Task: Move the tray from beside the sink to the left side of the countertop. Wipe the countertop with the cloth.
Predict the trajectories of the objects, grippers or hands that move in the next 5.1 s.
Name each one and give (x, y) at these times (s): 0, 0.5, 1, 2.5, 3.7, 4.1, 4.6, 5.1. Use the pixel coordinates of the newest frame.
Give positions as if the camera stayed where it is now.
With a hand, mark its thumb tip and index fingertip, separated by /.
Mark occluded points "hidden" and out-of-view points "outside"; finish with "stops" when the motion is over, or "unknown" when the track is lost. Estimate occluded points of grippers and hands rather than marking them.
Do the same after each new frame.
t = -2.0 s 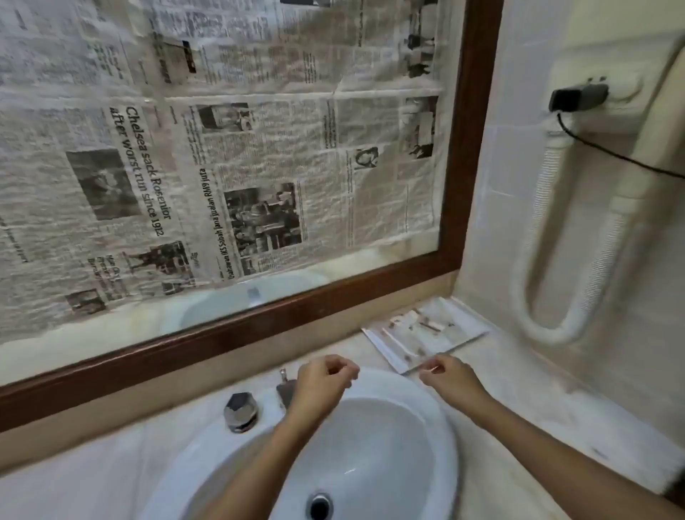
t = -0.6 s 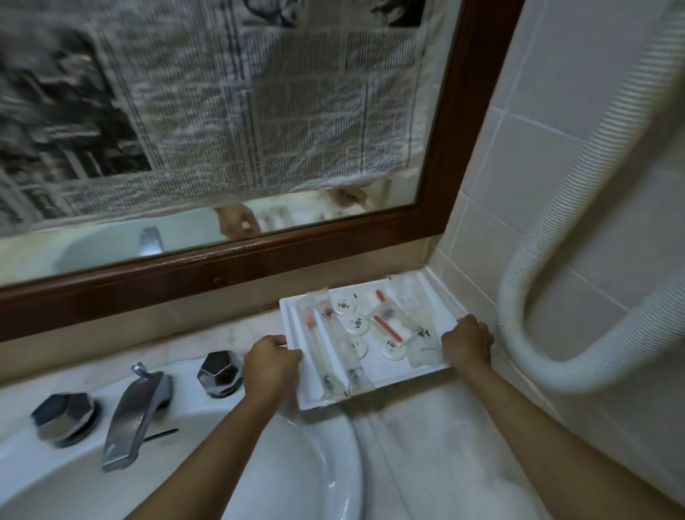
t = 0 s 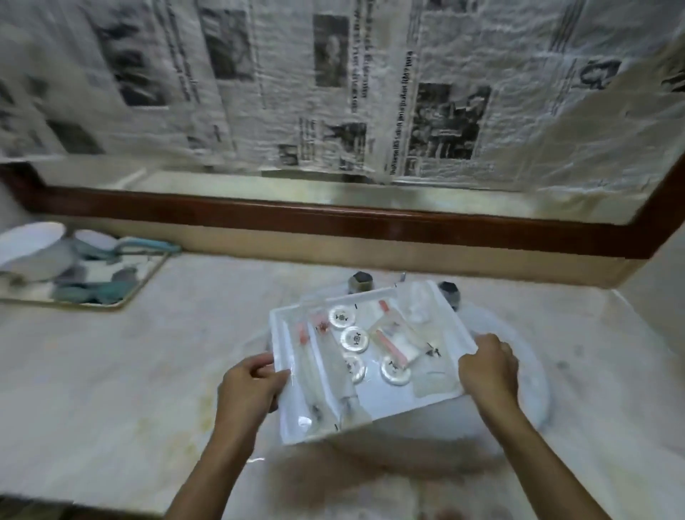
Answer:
white tray of toiletries: (372, 358) (93, 443) outside outside stops
green cloth: (94, 289) (94, 289) (94, 289) (78, 289) (205, 345) (264, 299) (228, 329) (193, 361)
left hand: (285, 377)/(286, 361) outside outside outside (116, 347)/(126, 331) (125, 335)/(135, 321) stops
right hand: (477, 360)/(476, 347) (189, 382)/(189, 368) (51, 349)/(54, 340) (74, 298)/(94, 285) (196, 348)/(214, 349) (244, 296)/(258, 280) (207, 337)/(216, 317) (167, 381)/(171, 353)

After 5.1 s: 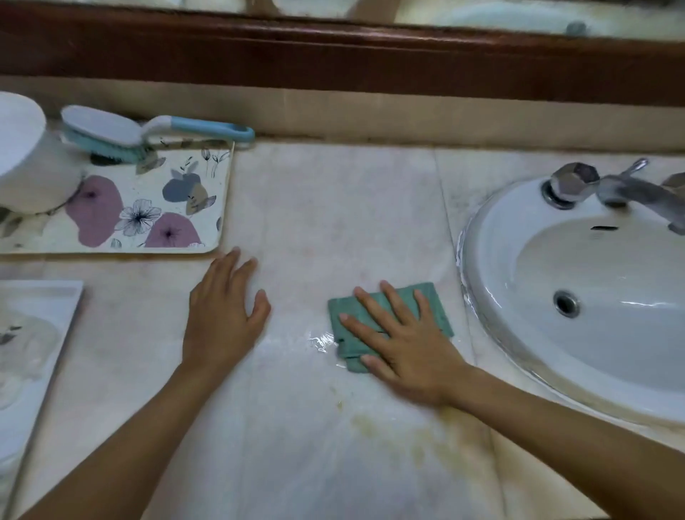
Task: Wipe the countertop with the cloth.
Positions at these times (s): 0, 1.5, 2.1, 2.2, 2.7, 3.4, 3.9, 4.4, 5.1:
green cloth: (387, 324) (405, 250) (429, 328) (398, 356) (460, 421) (401, 313) (421, 249) (561, 475) outside
left hand: (260, 294)/(251, 264) (259, 294)/(251, 265) (261, 289)/(255, 267) (285, 298)/(280, 273) (323, 332)/(325, 299) (319, 274)/(320, 251) (323, 279)/(319, 255) (344, 302)/(337, 277) (629, 439)/(630, 403)
right hand: (361, 355)/(344, 314) (371, 248)/(383, 217) (392, 326)/(407, 289) (360, 355)/(379, 315) (418, 403)/(444, 365) (365, 317)/(370, 280) (388, 251)/(399, 222) (517, 453)/(542, 412) outside

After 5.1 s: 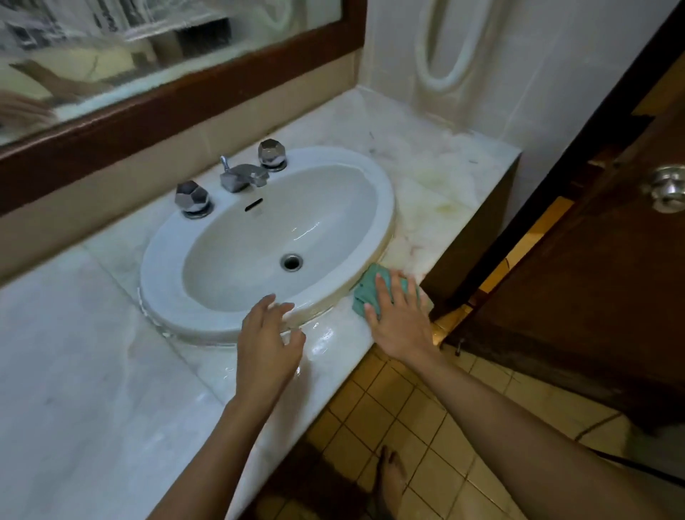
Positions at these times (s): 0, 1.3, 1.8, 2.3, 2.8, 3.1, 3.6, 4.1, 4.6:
green cloth: (383, 295) (459, 196) (450, 150) (384, 133) (385, 119) (363, 134) (425, 125) (432, 157) (397, 160)
left hand: (294, 332)/(293, 308) (370, 223)/(365, 207) (385, 180)/(368, 168) (389, 174)/(370, 166) (379, 158)/(354, 154) (376, 161)/(354, 156) (379, 159)/(355, 153) stops
right hand: (370, 300)/(384, 270) (464, 186)/(453, 193) (433, 147)/(431, 138) (370, 136)/(362, 126) (369, 119)/(367, 109) (353, 141)/(341, 131) (410, 126)/(407, 115) (416, 160)/(410, 148) (383, 166)/(373, 154)

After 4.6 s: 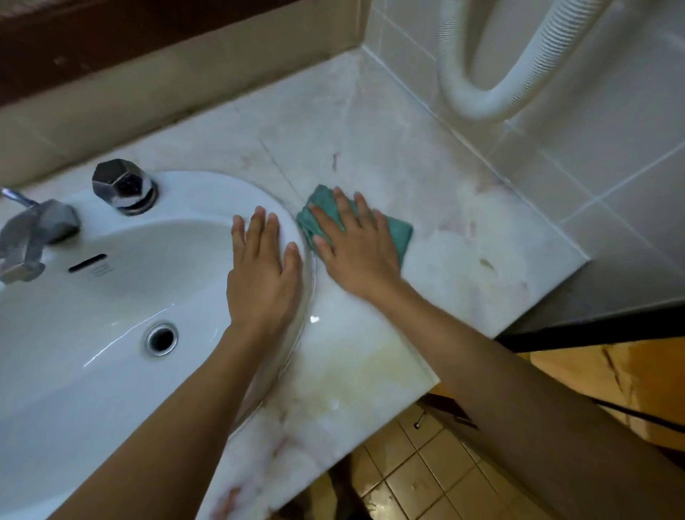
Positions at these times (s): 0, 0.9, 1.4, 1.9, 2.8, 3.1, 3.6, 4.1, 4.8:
green cloth: (352, 228) (446, 258) (395, 313) (273, 482) outside outside outside outside outside
left hand: (289, 242)/(269, 209) (291, 243)/(268, 214) (193, 422)/(201, 381) outside outside outside outside outside outside
right hand: (318, 238)/(316, 206) (410, 249)/(422, 216) (356, 314)/(360, 272) (224, 500)/(232, 438) outside outside outside outside outside

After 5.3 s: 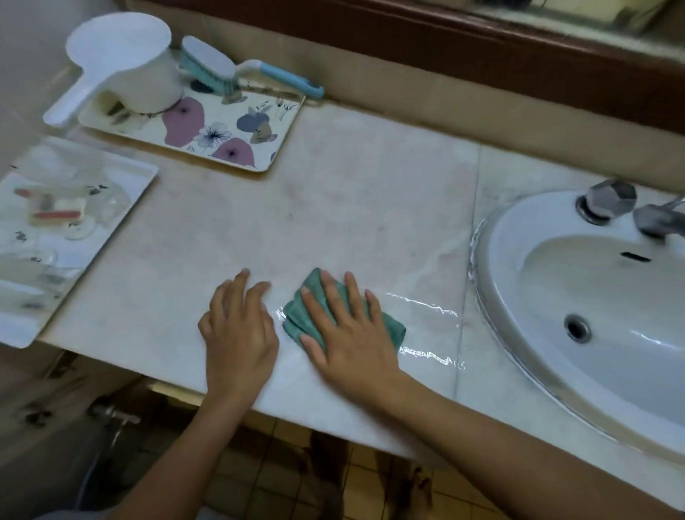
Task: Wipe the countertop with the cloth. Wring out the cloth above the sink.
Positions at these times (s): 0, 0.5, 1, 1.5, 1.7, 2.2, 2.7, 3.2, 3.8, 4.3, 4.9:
green cloth: (339, 318) (345, 331) (456, 373) outside outside outside outside outside outside outside outside
left hand: (261, 311)/(263, 288) (261, 312)/(264, 287) (359, 331)/(362, 309) (544, 402)/(554, 386) (645, 429)/(651, 416) outside outside outside outside outside outside
right hand: (305, 335)/(309, 292) (309, 341)/(317, 295) (421, 371)/(436, 329) outside outside outside outside outside outside outside outside

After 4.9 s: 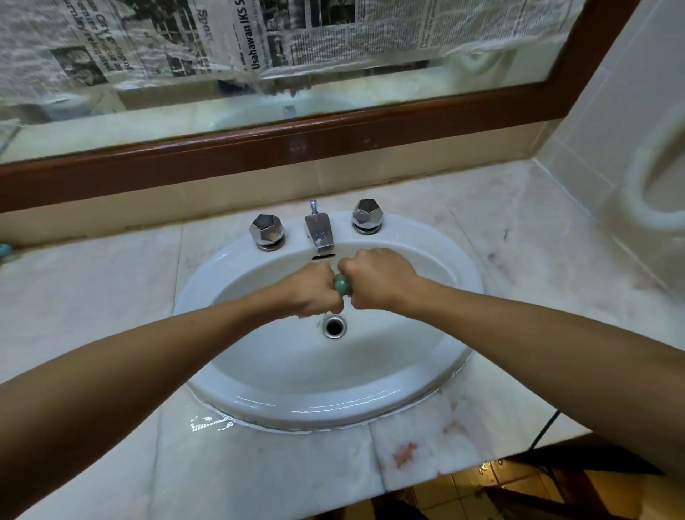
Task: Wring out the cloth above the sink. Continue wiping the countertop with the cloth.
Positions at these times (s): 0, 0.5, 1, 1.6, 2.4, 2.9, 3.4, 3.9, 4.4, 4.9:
green cloth: (341, 284) (344, 301) (443, 336) (550, 309) (505, 266) (512, 242) (560, 259) (595, 299) (607, 340) (563, 384)
left hand: (332, 304)/(324, 304) (333, 322)/(330, 317) (382, 310)/(401, 290) (474, 279)/(457, 257) (474, 272)/(449, 251) (474, 272)/(451, 250) (474, 273)/(453, 250) (475, 273)/(452, 250) (465, 293)/(455, 268) (365, 404)/(366, 384)
right hand: (359, 286)/(351, 274) (366, 310)/(364, 297) (453, 329)/(432, 324) (529, 300)/(525, 277) (486, 268)/(474, 247) (494, 231)/(494, 213) (541, 248)/(550, 231) (577, 280)/(593, 264) (586, 317)/(604, 299) (538, 361)/(548, 333)

